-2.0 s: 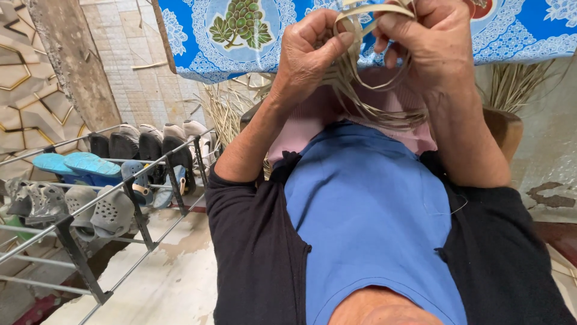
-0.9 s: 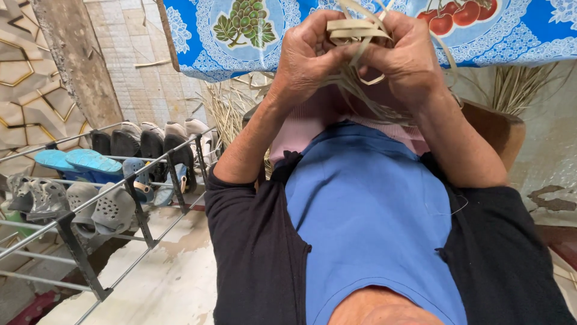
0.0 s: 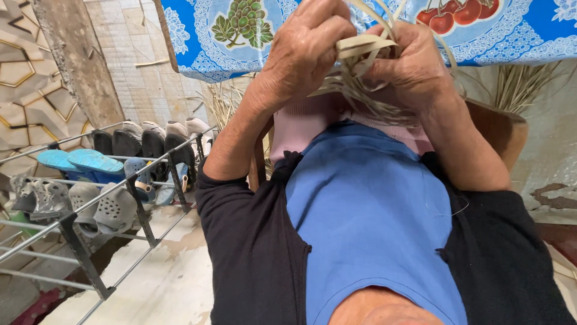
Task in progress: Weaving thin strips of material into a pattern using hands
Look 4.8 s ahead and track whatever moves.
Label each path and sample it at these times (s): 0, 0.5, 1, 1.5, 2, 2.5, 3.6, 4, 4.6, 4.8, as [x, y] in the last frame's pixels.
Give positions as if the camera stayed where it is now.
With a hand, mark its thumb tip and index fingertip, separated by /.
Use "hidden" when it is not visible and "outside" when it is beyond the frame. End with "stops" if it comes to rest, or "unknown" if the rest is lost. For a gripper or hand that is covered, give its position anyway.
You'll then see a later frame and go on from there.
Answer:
left hand: [340, 35]/[348, 39] [345, 35]/[354, 13] [327, 43]/[321, 49] [345, 26]/[336, 48] [350, 37]/[346, 44] [363, 44]/[349, 37] [348, 15]/[346, 16] [343, 21]/[349, 24] [350, 32]/[350, 32] [347, 29]/[345, 36]
right hand: [366, 80]/[361, 53] [354, 52]/[363, 49] [361, 40]/[363, 21] [349, 51]/[356, 44] [347, 42]/[357, 46] [350, 41]/[364, 44] [346, 52]/[369, 53] [352, 53]/[359, 44] [355, 52]/[370, 53] [359, 46]/[375, 58]

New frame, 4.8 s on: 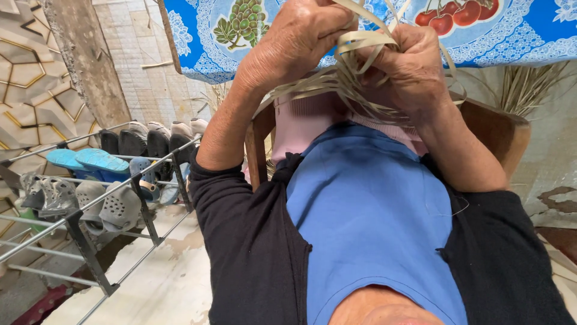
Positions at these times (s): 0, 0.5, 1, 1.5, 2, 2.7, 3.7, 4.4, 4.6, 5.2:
partly woven bunch of dried leaf strips: [350, 57] [347, 52] [341, 52] [335, 56] [342, 58] [338, 56] stops
left hand: [345, 30]/[343, 37] [353, 53]/[344, 54] [338, 38]/[339, 43] [333, 38]/[337, 47] [348, 42]/[340, 52] [338, 32]/[337, 50] [333, 27]/[326, 44] [333, 29]/[326, 44] [325, 27]/[336, 38] [337, 41]/[328, 48]
right hand: [357, 47]/[374, 58] [349, 42]/[376, 59] [330, 76]/[344, 54] [368, 26]/[373, 28] [368, 12]/[373, 31] [351, 51]/[353, 49] [350, 40]/[350, 49] [344, 37]/[350, 51] [342, 39]/[350, 47] [342, 44]/[344, 44]

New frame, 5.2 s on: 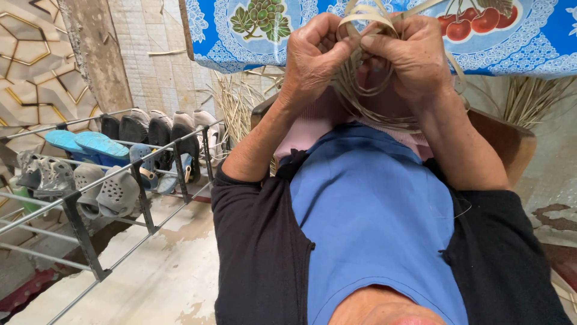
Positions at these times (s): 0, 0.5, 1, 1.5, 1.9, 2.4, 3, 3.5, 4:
left hand: [357, 37]/[348, 43] [349, 34]/[351, 33] [351, 26]/[352, 30] [361, 31]/[351, 31] [366, 38]/[340, 46] [362, 30]/[344, 36] [370, 26]/[355, 35] [354, 20]/[354, 31] [367, 32]/[352, 42]
right hand: [361, 41]/[363, 41] [360, 41]/[363, 40] [362, 36]/[369, 32] [355, 40]/[364, 33] [358, 36]/[365, 29] [381, 56]/[383, 45] [398, 104]/[388, 78] [364, 65]/[363, 81] [371, 52]/[362, 42]

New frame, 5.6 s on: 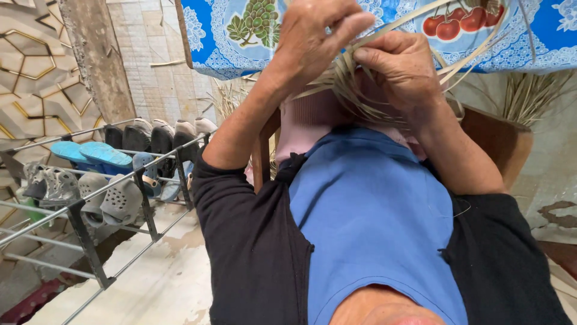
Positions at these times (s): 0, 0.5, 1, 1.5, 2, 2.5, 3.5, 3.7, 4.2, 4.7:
partly woven bunch of dried leaf strips: [347, 63] [351, 60] [355, 55] [352, 55] [349, 65] [346, 62] [354, 60] stops
left hand: [367, 18]/[358, 24] outside/[331, 11] unknown
right hand: [354, 51]/[353, 45] [355, 47]/[357, 46] [363, 43]/[365, 39] [359, 43]/[364, 39] [355, 49]/[363, 47] [353, 43]/[356, 36] [359, 44]/[364, 40] [362, 46]/[364, 43] [366, 43]/[374, 41] [363, 33]/[373, 37]

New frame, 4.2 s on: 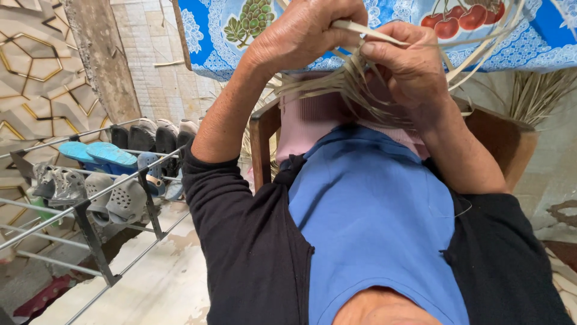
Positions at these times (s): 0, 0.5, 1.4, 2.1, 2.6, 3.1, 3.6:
partly woven bunch of dried leaf strips: [353, 66] [353, 64] [352, 65] [353, 57] [356, 57] [362, 50] [347, 54]
left hand: [359, 44]/[355, 39] [351, 30]/[352, 27] [351, 45]/[341, 49] [339, 40]/[346, 40] [348, 26]/[348, 29] [334, 28]/[311, 43] [353, 29]/[351, 26]
right hand: [361, 47]/[369, 45] [357, 37]/[367, 41] [358, 35]/[361, 39] [361, 39]/[365, 35] [363, 38]/[368, 41] [373, 31]/[374, 34] [362, 30]/[358, 38]

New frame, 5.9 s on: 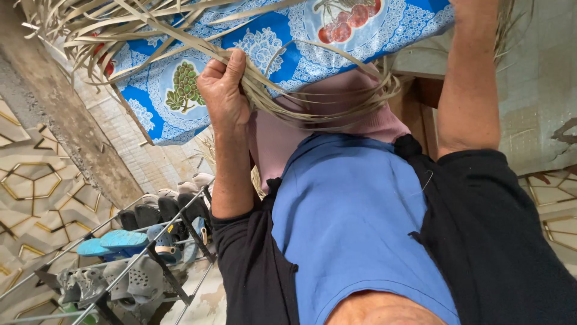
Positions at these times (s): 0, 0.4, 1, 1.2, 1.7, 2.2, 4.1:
partly woven bunch of dried leaf strips: [250, 77] [255, 82] [258, 91] [257, 89] [261, 84] [268, 88] [261, 92]
left hand: [239, 52]/[239, 60] [244, 56]/[244, 56] [250, 67]/[250, 64] [247, 66]/[253, 66] [231, 71]/[233, 73] [259, 67]/[251, 46] [266, 198]/[276, 188]

